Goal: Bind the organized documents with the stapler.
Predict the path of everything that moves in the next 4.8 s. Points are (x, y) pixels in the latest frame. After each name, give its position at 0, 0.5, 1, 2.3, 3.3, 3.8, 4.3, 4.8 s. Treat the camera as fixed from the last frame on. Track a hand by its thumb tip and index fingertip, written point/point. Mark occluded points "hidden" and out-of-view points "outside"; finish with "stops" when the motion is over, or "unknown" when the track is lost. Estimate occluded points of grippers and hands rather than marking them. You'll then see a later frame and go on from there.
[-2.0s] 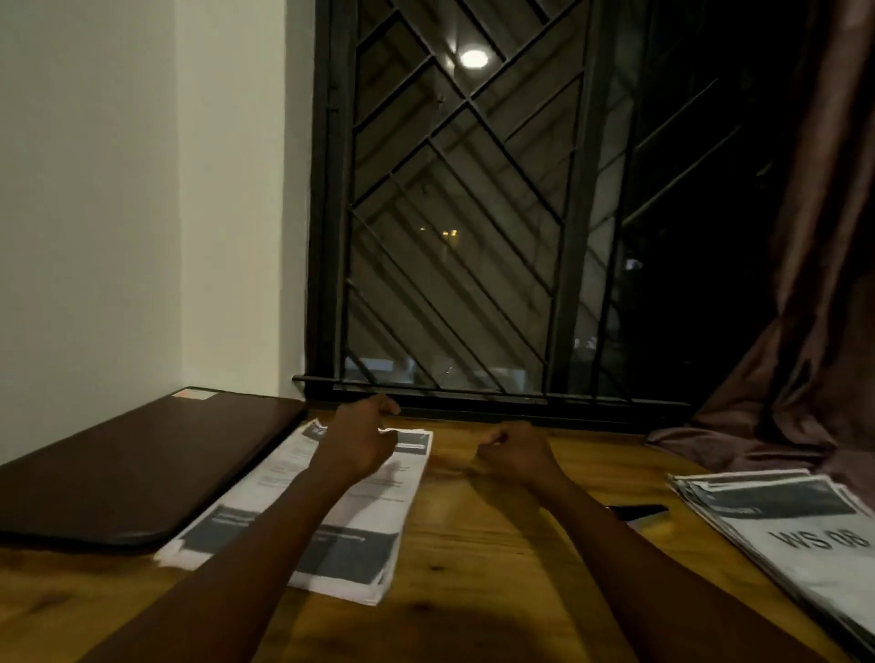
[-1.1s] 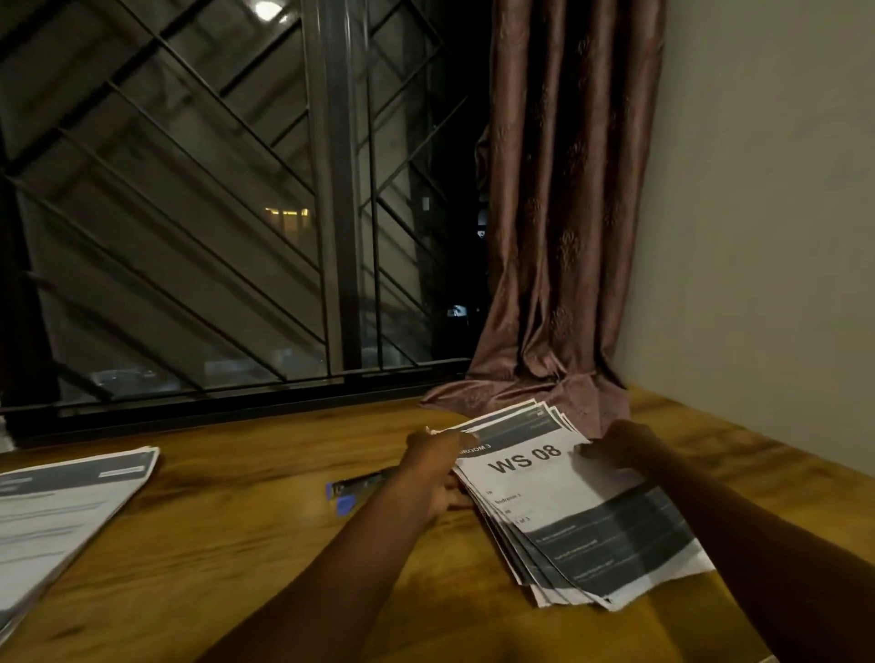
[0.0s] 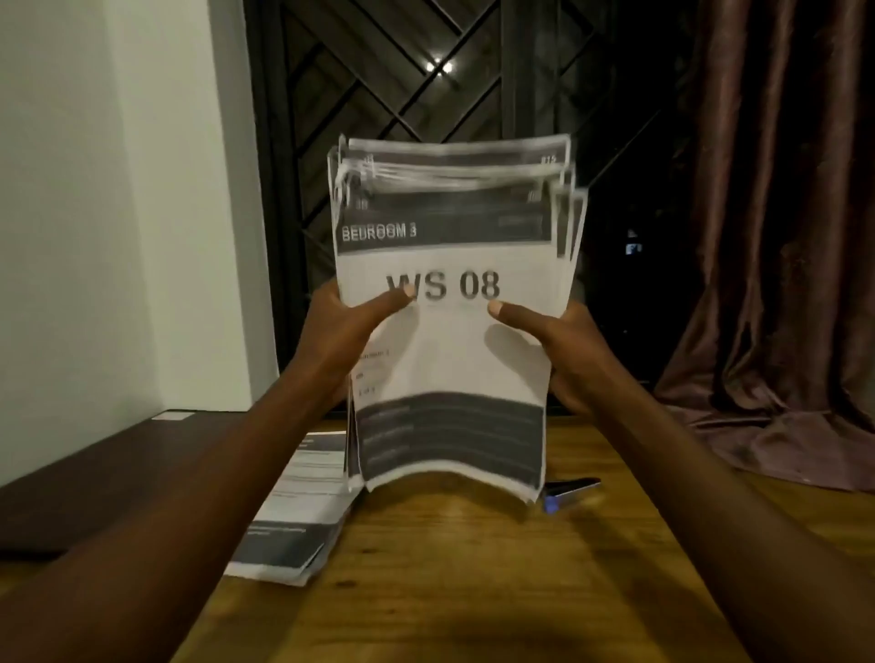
WS 08 paper stack: (451, 325) (423, 366) (448, 373) (471, 368) (487, 450) (464, 408) (502, 522) (471, 526)
left hand: (410, 290)/(396, 268) (376, 298)/(370, 277) (407, 344)/(400, 324) (392, 352)/(326, 290) (404, 446)/(404, 421) (430, 449)/(425, 444) (391, 440)/(396, 452) (411, 441)/(410, 432)
right hand: (490, 309)/(500, 285) (484, 282)/(490, 256) (504, 324)/(509, 311) (564, 348)/(566, 344) (569, 411)/(577, 398) (542, 390)/(542, 388) (528, 455)/(529, 459) (508, 460)/(499, 448)

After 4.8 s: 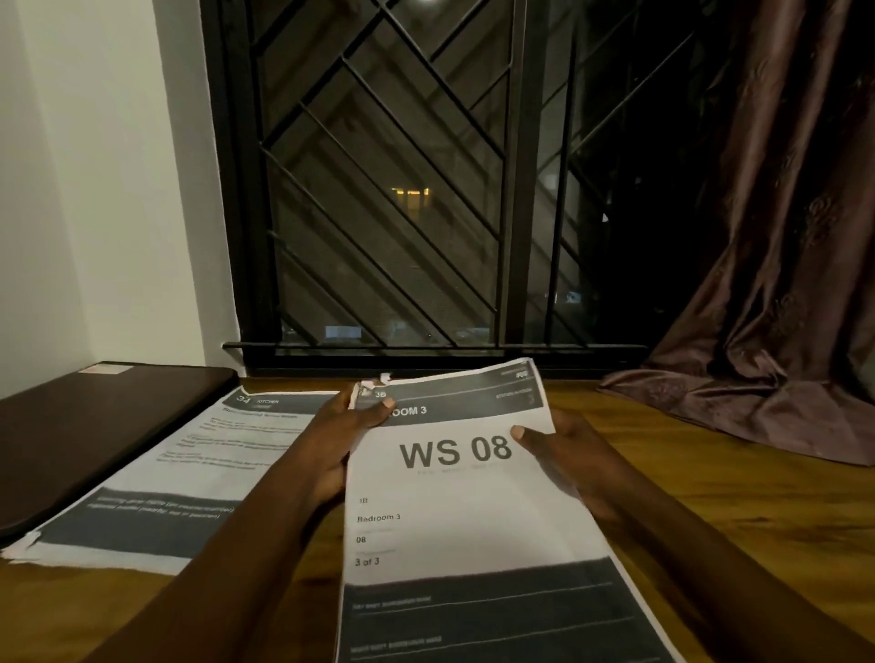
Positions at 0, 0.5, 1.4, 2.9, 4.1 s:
WS 08 paper stack: (472, 509) (452, 501) stops
left hand: (398, 406)/(395, 395) (389, 425)/(395, 420) stops
right hand: (511, 429)/(500, 415) (535, 390)/(548, 383) (518, 407)/(532, 406) (527, 404)/(527, 402) (520, 400)/(545, 382)

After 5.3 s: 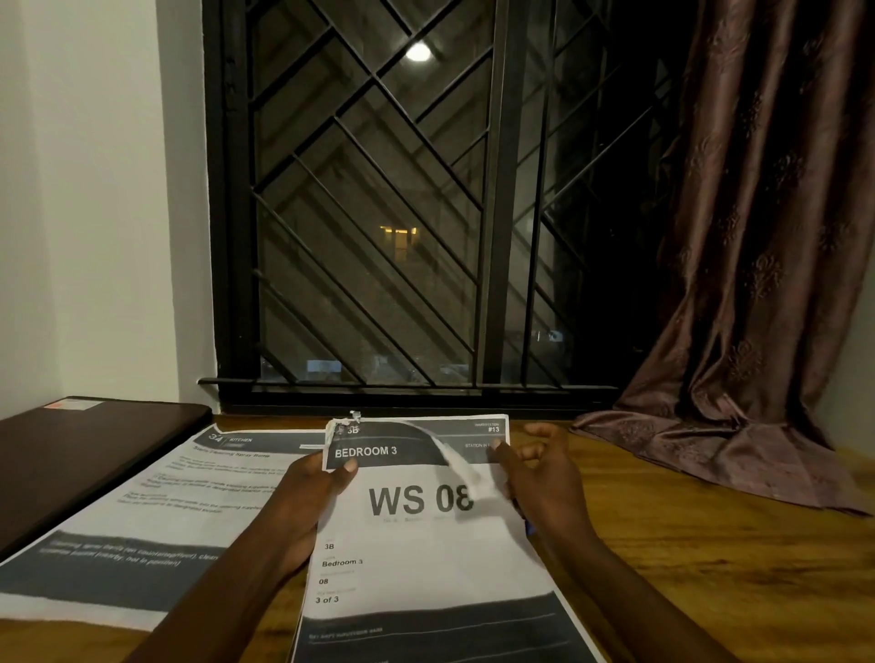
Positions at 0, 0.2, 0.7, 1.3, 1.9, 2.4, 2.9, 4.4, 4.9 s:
left hand: (361, 459)/(368, 457) (362, 464)/(369, 462) (364, 465)/(371, 460) (364, 462)/(370, 459) (361, 465)/(368, 460) (361, 464)/(373, 460) (362, 463)/(369, 460) (361, 463)/(369, 461) (381, 434)/(383, 420)
right hand: (497, 440)/(521, 435) (491, 446)/(506, 445) (501, 444)/(511, 430) (491, 443)/(512, 439) (494, 458)/(488, 461) (485, 448)/(500, 450) (495, 444)/(505, 438) (489, 425)/(536, 401) (499, 413)/(486, 417)

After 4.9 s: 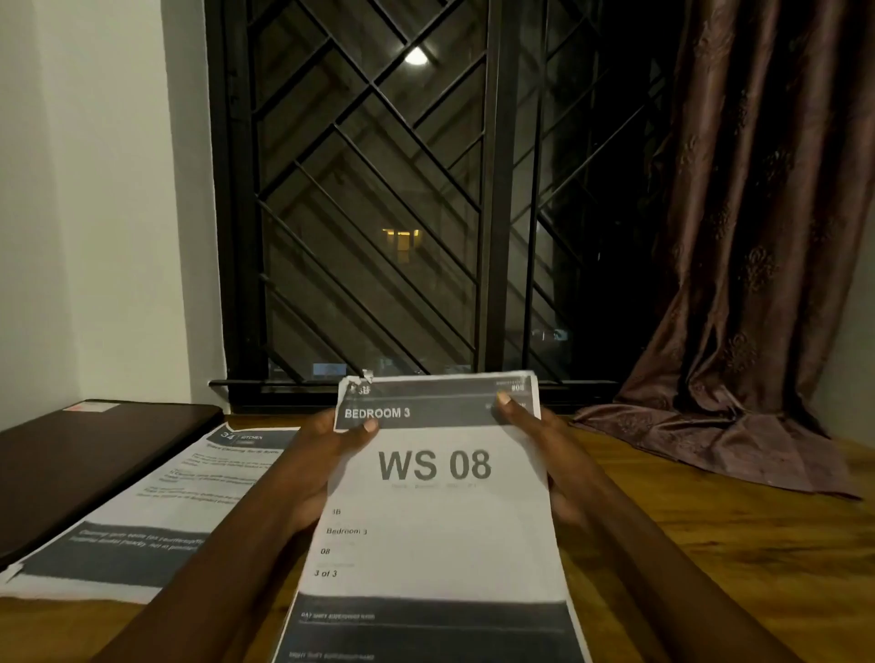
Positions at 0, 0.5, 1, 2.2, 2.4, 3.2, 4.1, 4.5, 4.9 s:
WS 08 paper stack: (435, 517) (417, 325) (420, 394) (433, 566) (432, 568) (415, 568) stops
small blue and black stapler: (540, 491) (540, 491) (540, 491) (540, 491) (540, 491) (548, 477) (509, 484) (521, 481) (519, 483)
left hand: (384, 426)/(386, 413) (347, 207)/(357, 189) (371, 299)/(369, 289) (479, 450)/(490, 441) (478, 454)/(492, 442) (490, 461)/(496, 471) (504, 457)/(498, 459) (514, 490)/(502, 471) (496, 477)/(492, 465)
right hand: (496, 404)/(483, 409) (469, 287)/(472, 274) (479, 301)/(476, 296) (487, 414)/(478, 427) (483, 407)/(476, 423) (533, 491)/(530, 468) (499, 497)/(499, 480) (504, 498)/(501, 482) (506, 492)/(506, 483)

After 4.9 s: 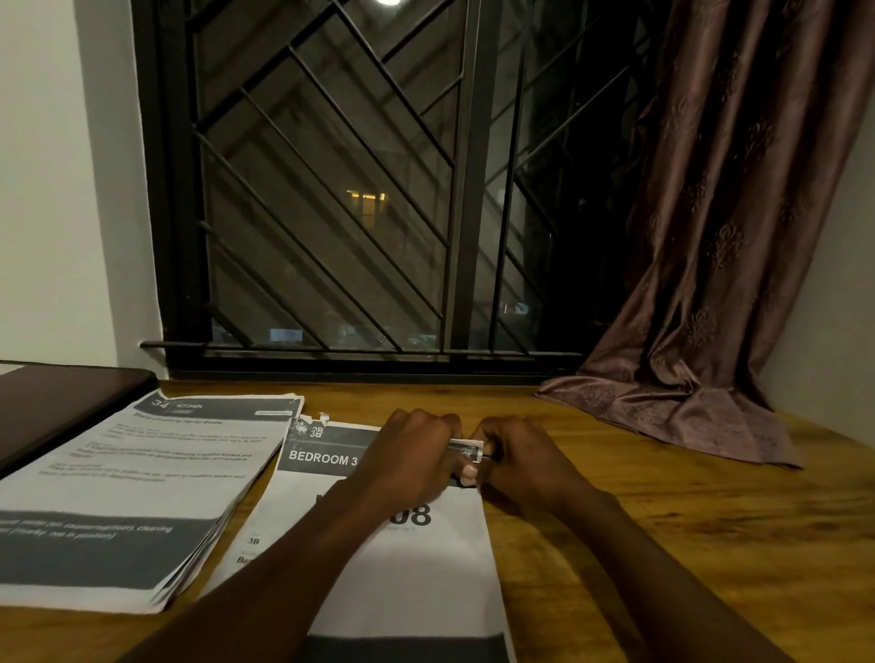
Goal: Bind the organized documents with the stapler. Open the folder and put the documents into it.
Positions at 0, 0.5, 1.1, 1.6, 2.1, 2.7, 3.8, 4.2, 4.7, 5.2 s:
WS 08 paper stack: (376, 550) (375, 546) (408, 497) (350, 357) (193, 476) (202, 487) (457, 484) stops
small blue and black stapler: (488, 458) (529, 485) (550, 478) (568, 472) (568, 472) (568, 472) (568, 472) hidden hidden hidden
brown and black zip folder: (48, 405) (48, 405) (48, 405) (48, 405) (48, 405) (48, 405) (48, 405) (48, 405) outside (26, 463)
left hand: (463, 450)/(458, 438) (467, 450)/(463, 451) (432, 344)/(433, 334) (259, 348)/(260, 333) (113, 456)/(96, 408) (111, 440)/(79, 448) (193, 402)/(189, 391) outside outside outside
right hand: (472, 466)/(472, 457) (517, 505)/(497, 469) (451, 472)/(441, 460) (391, 351)/(387, 350) (251, 452)/(276, 436) (254, 448)/(266, 441) (289, 426)/(309, 424) (18, 443)/(90, 438) outside/(71, 432) (175, 442)/(210, 442)

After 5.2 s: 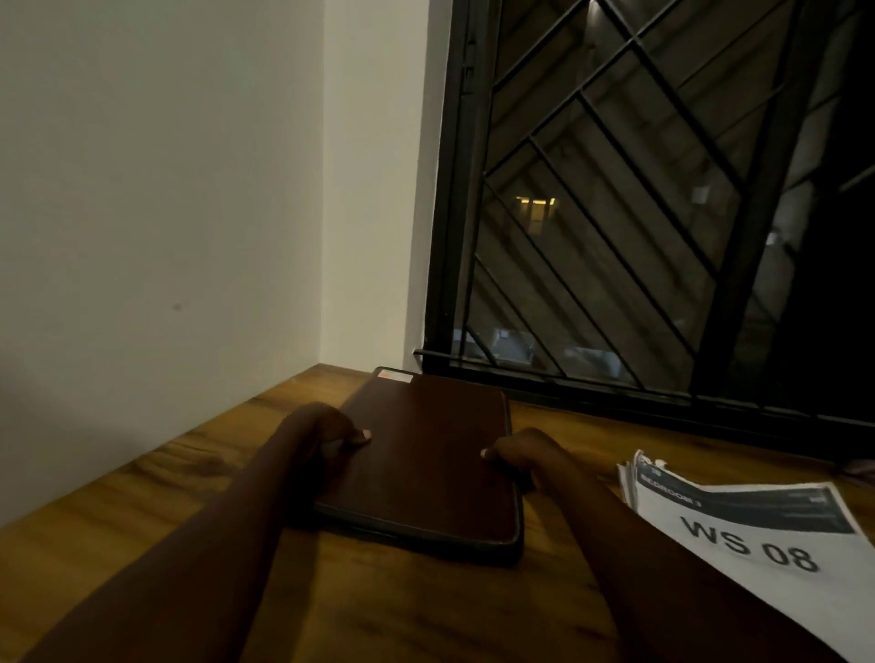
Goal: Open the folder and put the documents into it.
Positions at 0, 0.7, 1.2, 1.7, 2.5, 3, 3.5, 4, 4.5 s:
brown and black zip folder: (424, 458) (495, 304) (471, 403) (439, 515) (440, 501) (416, 499) (408, 500) (440, 496) (439, 518)
left hand: (362, 427)/(331, 443) (409, 318)/(381, 299) (384, 376)/(363, 371) (363, 464)/(385, 449) (401, 422)/(403, 414) stops
right hand: (477, 451)/(496, 455) (552, 368)/(563, 354) (536, 385)/(547, 400) (521, 484)/(500, 475) (445, 408)/(443, 408) (387, 392)/(391, 403) (402, 394)/(404, 401) (495, 406)/(497, 413) (518, 422)/(518, 424)

